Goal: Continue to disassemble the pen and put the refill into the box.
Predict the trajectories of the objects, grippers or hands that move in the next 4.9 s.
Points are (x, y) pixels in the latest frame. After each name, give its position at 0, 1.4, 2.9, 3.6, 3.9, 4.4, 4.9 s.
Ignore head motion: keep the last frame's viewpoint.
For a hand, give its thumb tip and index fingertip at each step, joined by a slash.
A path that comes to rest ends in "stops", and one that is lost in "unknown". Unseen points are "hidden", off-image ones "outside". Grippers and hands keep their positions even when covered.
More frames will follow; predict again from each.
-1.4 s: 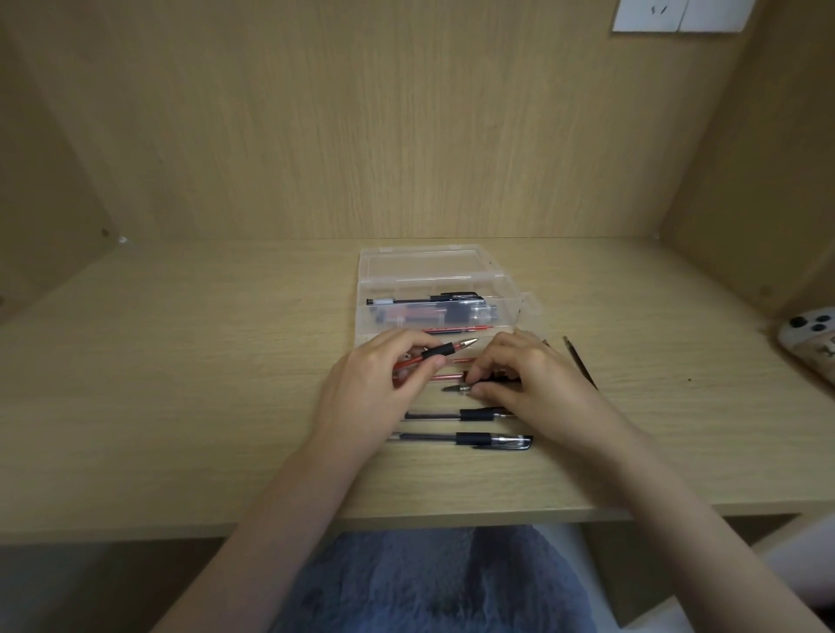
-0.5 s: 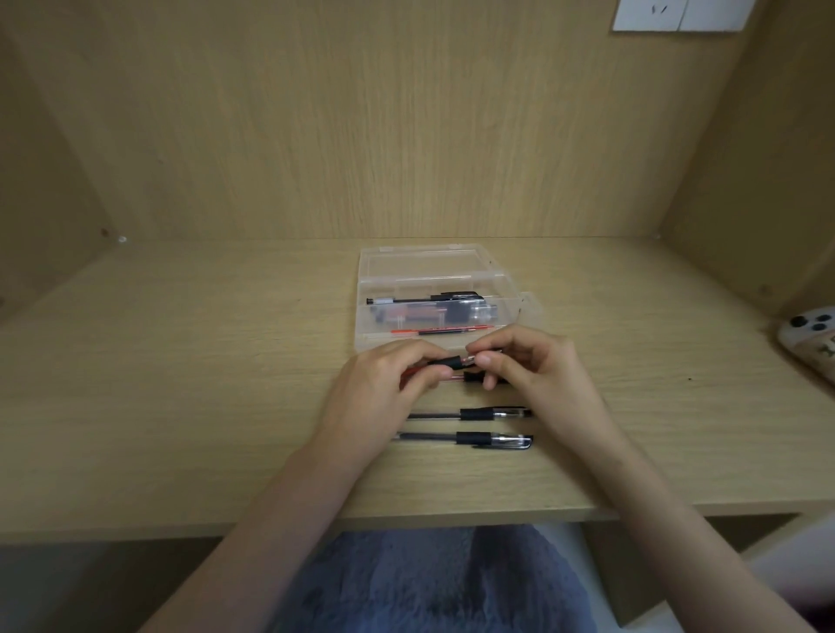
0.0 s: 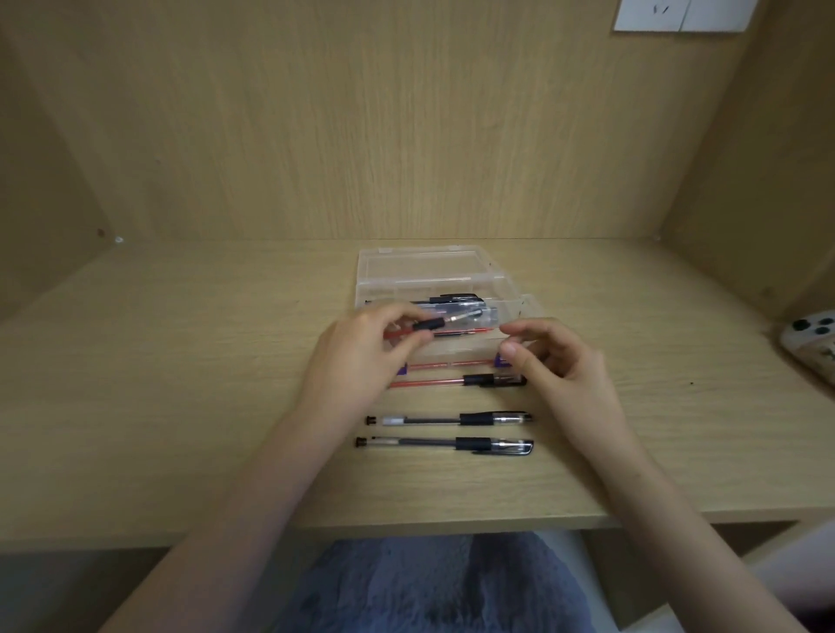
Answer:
gel pen with black grip: (449, 420) (445, 376) (425, 373) (427, 378) (440, 385) (440, 381) (451, 376)
clear pen cap with black clip: (513, 418) (505, 372) (496, 356) (500, 396) (502, 414) stops
silver metal pen tip: hidden hidden (461, 363) (466, 372) (471, 385) (478, 378) (488, 373)
left hand: (432, 333)/(435, 315) (444, 384)/(440, 375) (469, 366)/(442, 378) (453, 384)/(441, 367) (468, 397)/(457, 380) (464, 393)/(448, 373) (460, 381)/(456, 368)
right hand: (501, 347)/(498, 329) (477, 371)/(467, 369) (488, 359)/(494, 353) (462, 396)/(465, 379) (470, 388)/(468, 380) (474, 386)/(476, 374) (478, 383)/(482, 370)

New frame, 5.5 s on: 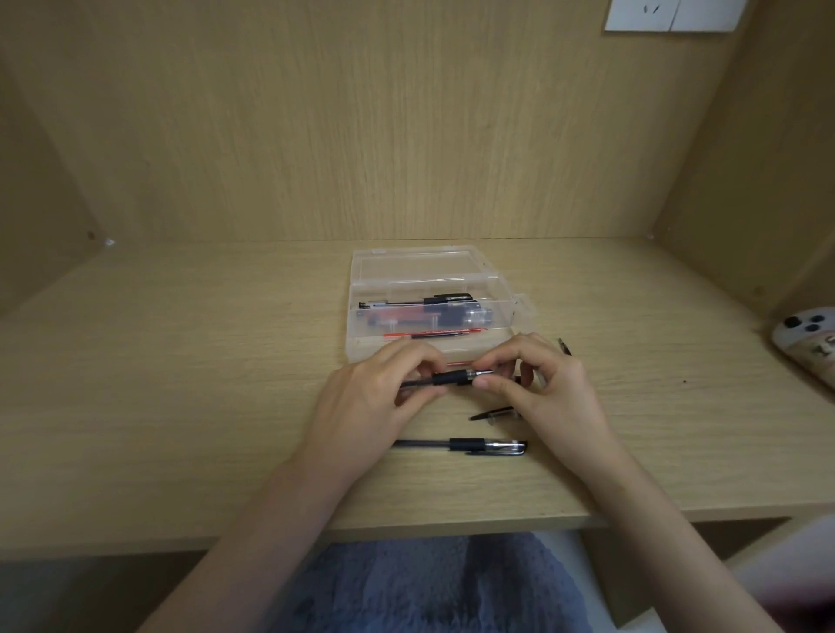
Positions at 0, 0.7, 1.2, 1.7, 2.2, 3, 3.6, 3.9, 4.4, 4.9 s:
gel pen with black grip: (437, 380) (451, 378) (437, 379) (424, 367) (435, 376) stops
silver metal pen tip: (481, 372) (483, 373) (479, 374) (477, 393) (483, 399) stops
black ink refill: hidden hidden hidden (468, 355) (478, 368) (612, 334) hidden hidden hidden hidden
red ink refill: (434, 334) (434, 334) (434, 334) (434, 334) (434, 334) (434, 334) (434, 334) (434, 334) (434, 334) (451, 351)
left hand: (449, 391)/(443, 371) (445, 377)/(443, 383) (448, 388)/(446, 373) (434, 374)/(432, 363) (446, 384)/(443, 373) stops
right hand: (471, 384)/(475, 371) (473, 384)/(475, 370) (473, 374)/(470, 368) (470, 390)/(477, 392) (475, 373)/(473, 364) (618, 272)/(609, 280) (523, 312)/(514, 318) (461, 322)/(487, 354) (455, 332)/(480, 363) (456, 340)/(472, 359)

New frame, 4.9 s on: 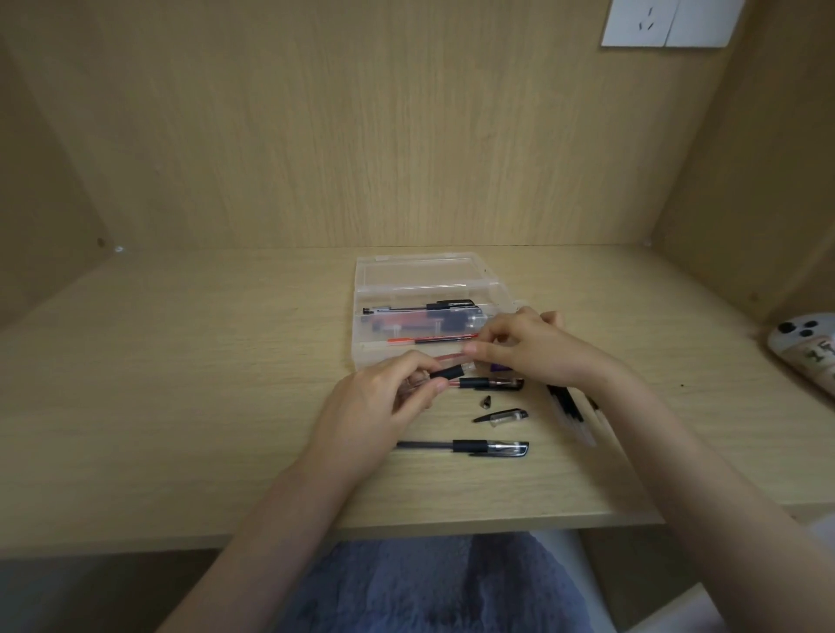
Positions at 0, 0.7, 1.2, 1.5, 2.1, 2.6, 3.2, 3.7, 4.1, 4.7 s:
silver metal pen tip: (485, 402) (485, 402) (485, 402) (485, 402) (485, 402) (487, 399) (494, 353) (482, 364) (478, 371) (478, 371)
red ink refill: (454, 355) (510, 323) (512, 329) (513, 328) (485, 343) (466, 358) (468, 364) (465, 370) hidden hidden
right hand: (459, 344)/(474, 363) (565, 287)/(549, 293) (567, 296)/(548, 301) (567, 296)/(550, 301) (516, 324)/(497, 326) (484, 403)/(467, 390) (492, 360)/(492, 350) (477, 374)/(472, 363) (472, 372)/(469, 358) (487, 347)/(473, 373)

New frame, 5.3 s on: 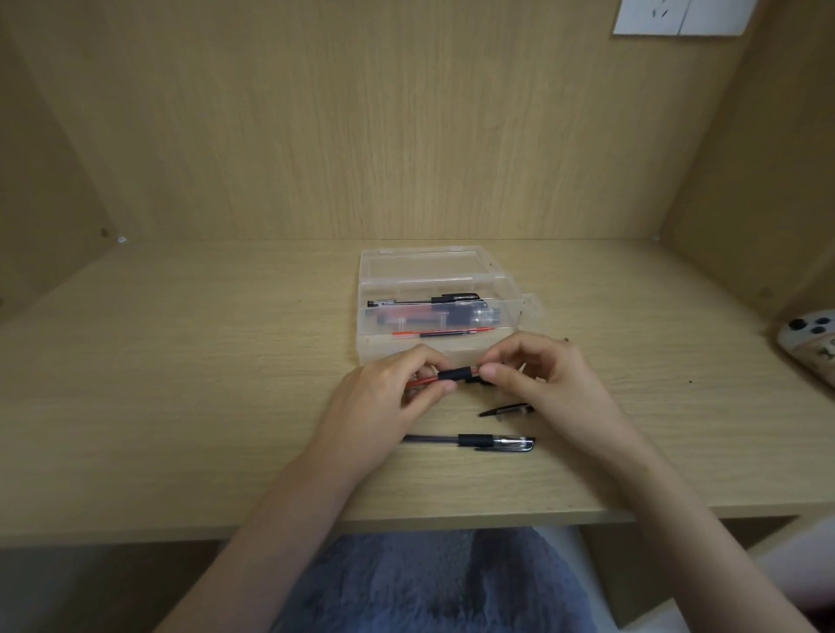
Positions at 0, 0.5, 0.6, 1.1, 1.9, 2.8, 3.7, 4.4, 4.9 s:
gel pen with black grip: (445, 376) (445, 376) (445, 376) (446, 376) (443, 374) (447, 378) (458, 379) (434, 285) hidden
clear pen cap with black clip: (508, 411) (508, 411) (508, 411) (508, 411) (513, 373) (496, 373) (502, 375) (469, 284) hidden
left hand: (456, 386)/(449, 371) (457, 385)/(450, 370) (457, 387)/(450, 369) (456, 386)/(450, 371) (456, 380)/(452, 368) (459, 387)/(454, 375) (461, 386)/(456, 378) (433, 288)/(439, 281) (461, 315)/(469, 311)
right hand: (477, 368)/(479, 372) (477, 373)/(478, 374) (478, 364)/(482, 382) (480, 364)/(480, 375) (519, 379)/(513, 377) (493, 377)/(483, 367) (490, 380)/(483, 370) (518, 343)/(493, 351) (517, 344)/(494, 355)

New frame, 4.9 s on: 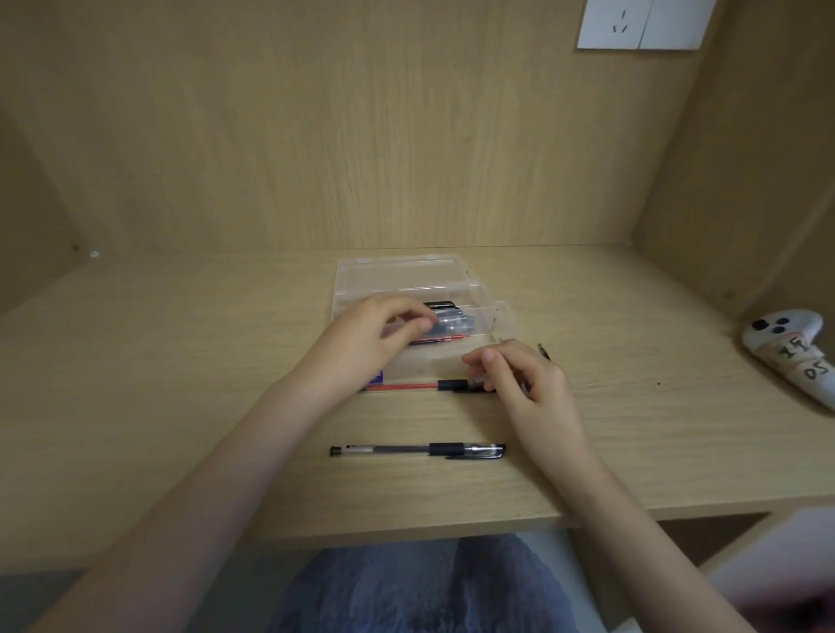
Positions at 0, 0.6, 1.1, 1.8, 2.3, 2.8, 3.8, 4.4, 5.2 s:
gel pen with black grip: (417, 449) (410, 403) (410, 395) (413, 396) (405, 405) (383, 388) (401, 405) stops
clear pen cap with black clip: (483, 452) (461, 396) (462, 383) (461, 386) (458, 389) (441, 417) hidden (449, 411) (449, 411)
silver metal pen tip: hidden hidden hidden hidden hidden (421, 375) (448, 401) stops
left hand: (430, 323)/(440, 320) (433, 411)/(433, 397) (452, 392)/(445, 395) (450, 391)/(442, 397) (450, 395)/(449, 396) (417, 390)/(408, 376) (443, 411)/(434, 393) stops
right hand: (486, 352)/(463, 362) (466, 367)/(452, 379) (453, 388)/(450, 385) (453, 390)/(446, 388) (453, 394)/(447, 390) (443, 407)/(447, 409) (443, 400)/(441, 393) (443, 402)/(442, 383) (444, 397)/(443, 397)

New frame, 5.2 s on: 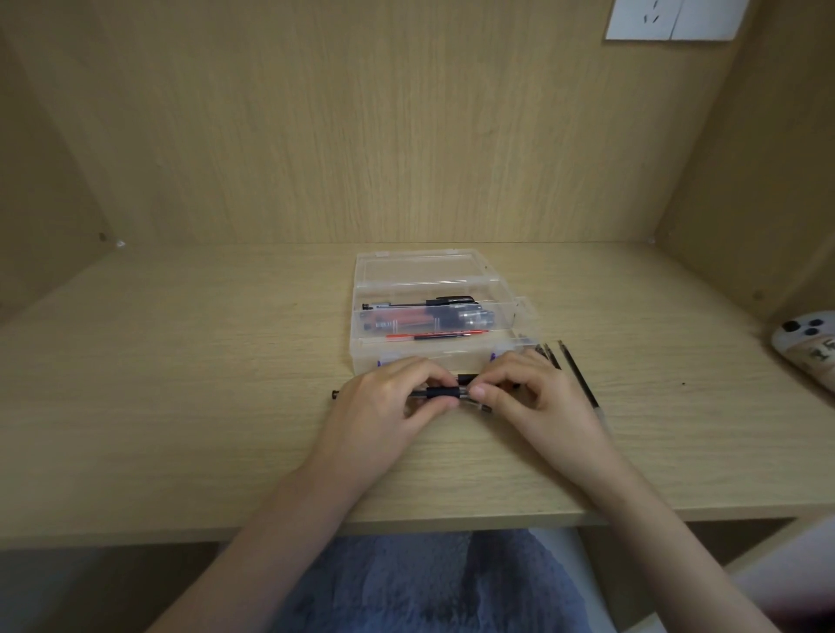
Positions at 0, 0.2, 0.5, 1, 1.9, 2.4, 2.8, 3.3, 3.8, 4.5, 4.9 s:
gel pen with black grip: (423, 393) (423, 392) (415, 379) (422, 383) (435, 382) (436, 384) (439, 383) (439, 385) (438, 385) (429, 365) (426, 363)
silver metal pen tip: (474, 392) (479, 390) (494, 376) (504, 382) (528, 394) stops
black ink refill: hidden hidden (460, 369) (475, 378) (590, 348) (591, 381) hidden hidden hidden hidden hidden
clear refill partly filled with black ink: hidden hidden hidden hidden (432, 337) (432, 337) (432, 337) (440, 346) (449, 355) (490, 313) (504, 313)
left hand: (459, 403)/(455, 386) (460, 399)/(453, 385) (443, 380)/(440, 371) (456, 386)/(453, 375) (462, 389)/(461, 374) (461, 391)/(460, 376) (462, 390)/(462, 377) (463, 392)/(462, 377) (462, 392)/(463, 378) (445, 369)/(452, 357) (444, 366)/(447, 355)
right hand: (466, 390)/(464, 391) (469, 399)/(471, 389) (486, 376)/(487, 374) (472, 390)/(467, 371) (570, 296)/(573, 310) (561, 313)/(559, 321) (451, 322)/(458, 346) (447, 320)/(455, 337) (446, 334)/(457, 350) (538, 260)/(525, 270) (556, 272)/(546, 281)

